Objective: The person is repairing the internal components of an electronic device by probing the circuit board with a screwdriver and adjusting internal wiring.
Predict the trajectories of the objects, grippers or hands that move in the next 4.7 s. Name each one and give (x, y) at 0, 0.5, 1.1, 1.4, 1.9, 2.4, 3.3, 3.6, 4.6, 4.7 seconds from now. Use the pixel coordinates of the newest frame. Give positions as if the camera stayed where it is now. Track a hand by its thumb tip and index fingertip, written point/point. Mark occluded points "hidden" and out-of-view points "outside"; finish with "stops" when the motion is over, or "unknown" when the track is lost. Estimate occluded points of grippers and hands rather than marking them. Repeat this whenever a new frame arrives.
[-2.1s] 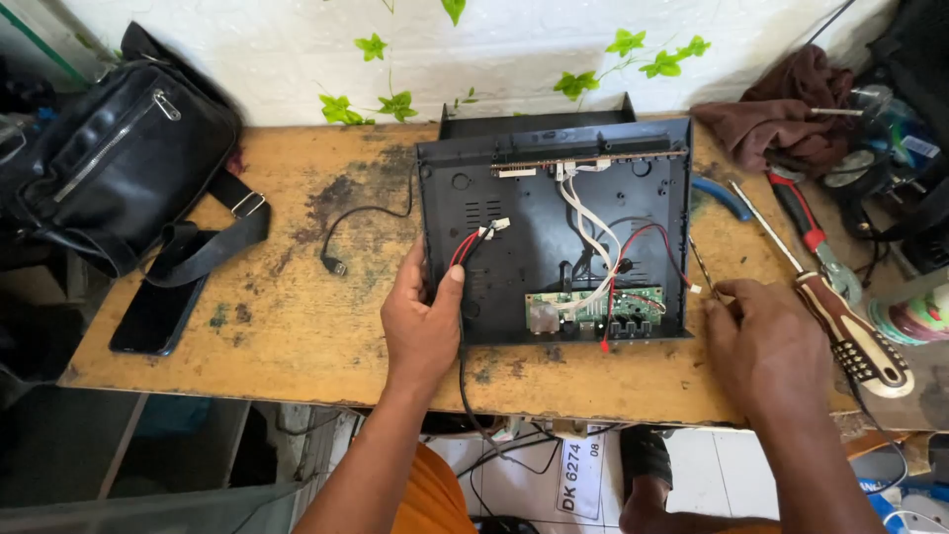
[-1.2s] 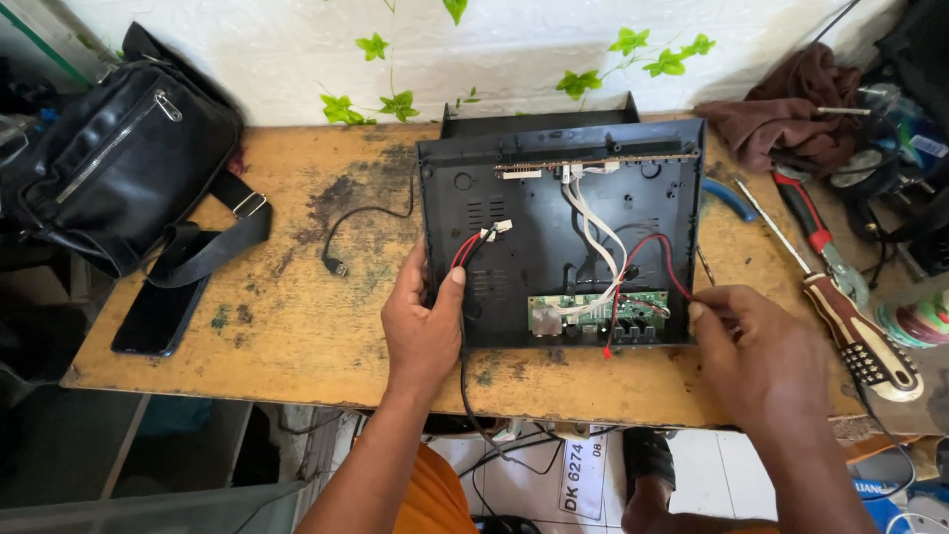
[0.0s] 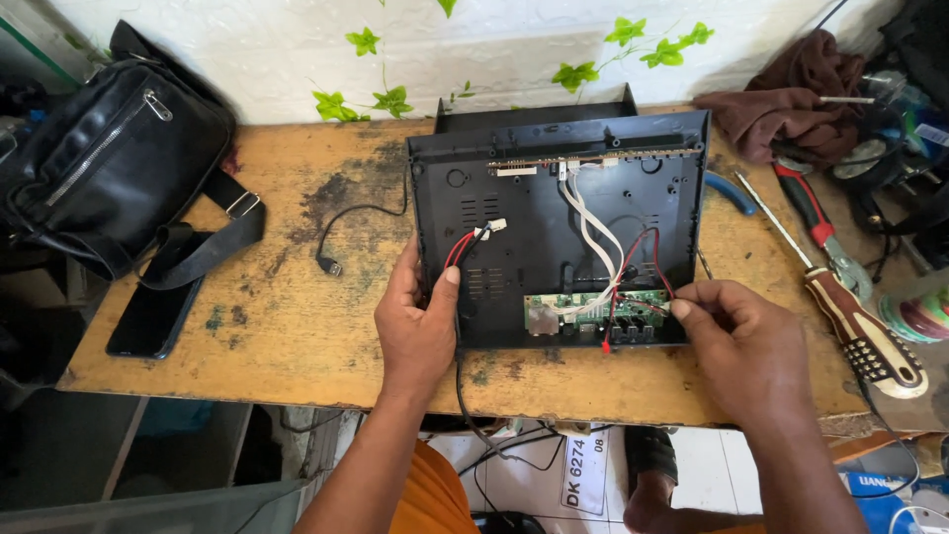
right hand: (681, 309)/(678, 305) (679, 308)/(676, 303) (610, 359)/(600, 339) (658, 334)/(652, 318) (664, 338)/(653, 320) (659, 334)/(642, 320) (614, 333)/(581, 314) (590, 325)/(591, 312) (593, 316)/(580, 312) (592, 316)/(581, 311)

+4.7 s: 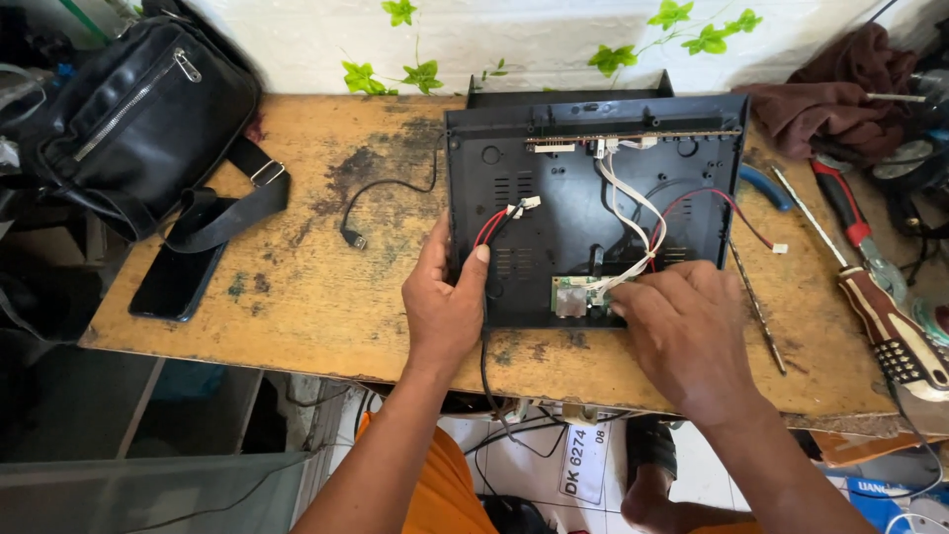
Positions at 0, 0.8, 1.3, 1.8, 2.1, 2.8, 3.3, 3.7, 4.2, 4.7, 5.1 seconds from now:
right hand: (621, 302)/(611, 296) (605, 313)/(607, 302) (605, 310)/(612, 303) (607, 311)/(607, 304) (605, 308)/(608, 302) (590, 306)/(602, 296) (585, 289)/(592, 294) (588, 282)/(594, 312) (584, 294)/(590, 288) (652, 359)/(642, 332) (769, 321)/(778, 316)

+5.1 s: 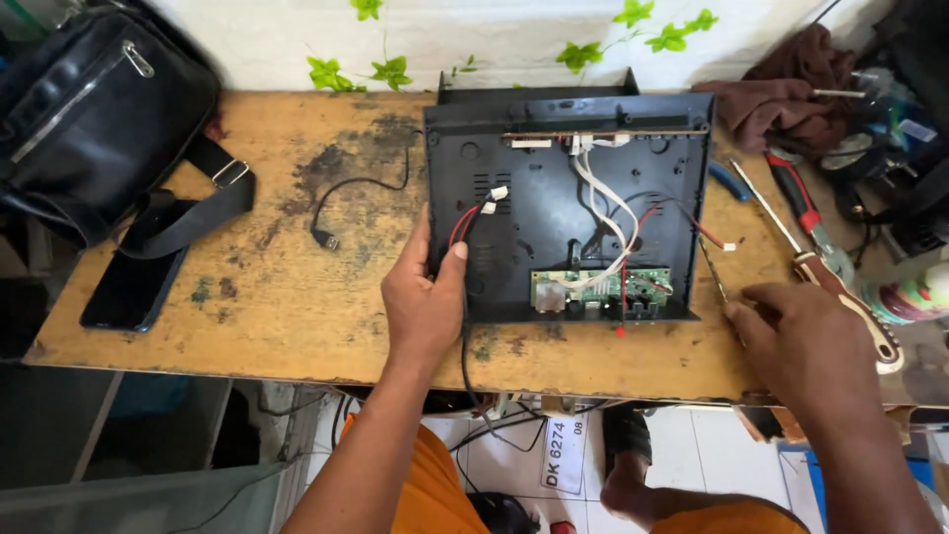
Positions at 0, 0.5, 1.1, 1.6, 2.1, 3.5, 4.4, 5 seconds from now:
long orange-handled screwdriver: (710, 264) (727, 290) (761, 340) (876, 325) (866, 330) (889, 349) (874, 362) (894, 366)
right hand: (733, 307)/(741, 302) (724, 320)/(735, 324) (715, 462)/(718, 458) (727, 313)/(729, 312) (715, 308)/(719, 301) (710, 321)/(715, 311) (706, 321)/(712, 316) (707, 325)/(717, 322)

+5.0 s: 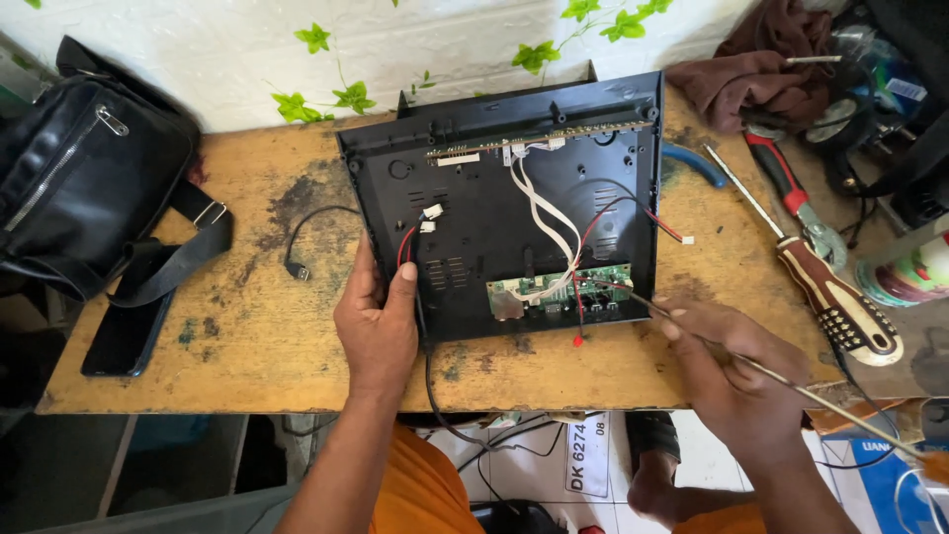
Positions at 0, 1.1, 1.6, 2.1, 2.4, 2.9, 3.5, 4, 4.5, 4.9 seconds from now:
long orange-handled screwdriver: (790, 386) (790, 392) (817, 341) (676, 229) (794, 294) (780, 352) (731, 412) (791, 378) (807, 355) (797, 321)
right hand: (662, 330)/(671, 327) (662, 331)/(668, 327) (729, 303)/(739, 299) (672, 258)/(671, 244) (757, 284)/(725, 256) (675, 297)/(651, 286) (621, 325)/(603, 299) (677, 305)/(663, 276) (683, 267)/(666, 252) (687, 250)/(670, 236)

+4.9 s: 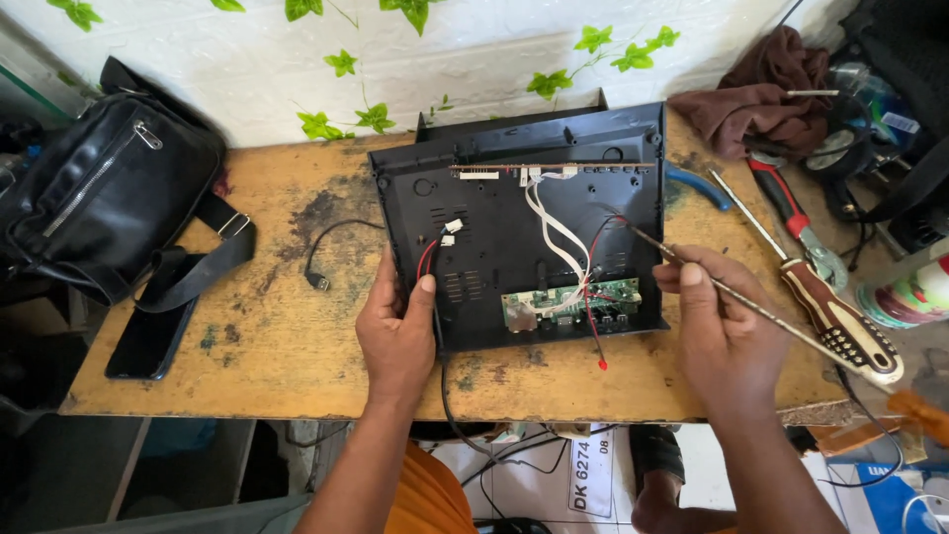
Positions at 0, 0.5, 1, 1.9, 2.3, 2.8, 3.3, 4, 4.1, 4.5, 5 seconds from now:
long orange-handled screwdriver: (801, 335) (814, 348) (810, 353) (809, 367) (790, 379) (784, 385) (791, 389) (803, 376) (803, 376) (793, 383) (799, 361)
right hand: (695, 267)/(679, 254) (703, 302)/(681, 299) (696, 306)/(672, 306) (698, 313)/(678, 306) (680, 328)/(660, 315) (669, 329)/(650, 316) (667, 324)/(649, 308) (707, 316)/(686, 305) (706, 315)/(687, 305) (699, 315)/(678, 304) (701, 309)/(678, 304)

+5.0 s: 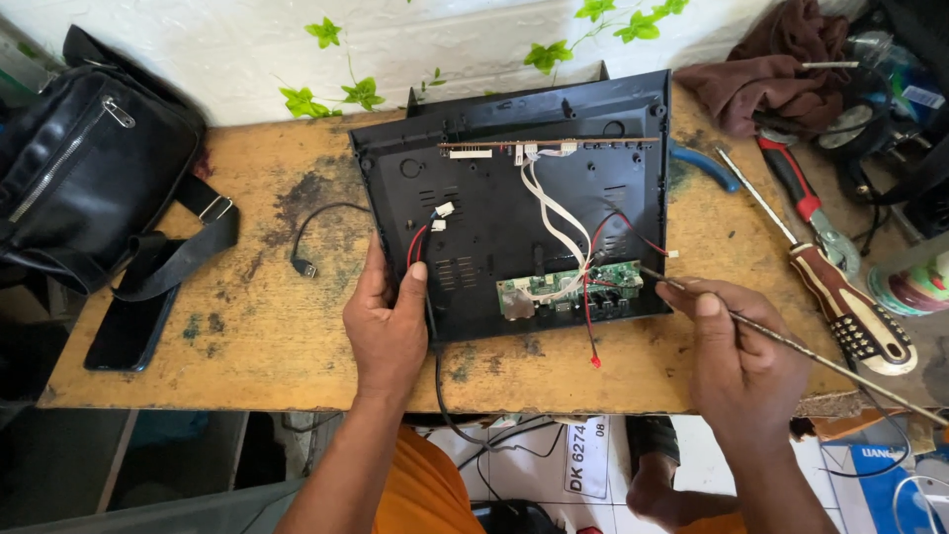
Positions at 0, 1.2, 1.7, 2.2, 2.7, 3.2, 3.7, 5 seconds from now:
long orange-handled screwdriver: (813, 355) (791, 404) (803, 362) (739, 427) (778, 396) (797, 389) (799, 419) (789, 426)
right hand: (708, 298)/(683, 292) (677, 324)/(659, 317) (681, 313)/(664, 306) (648, 329)/(633, 326) (668, 319)/(652, 309) (689, 330)/(663, 318) (674, 337)/(654, 334) (674, 341)/(653, 329)

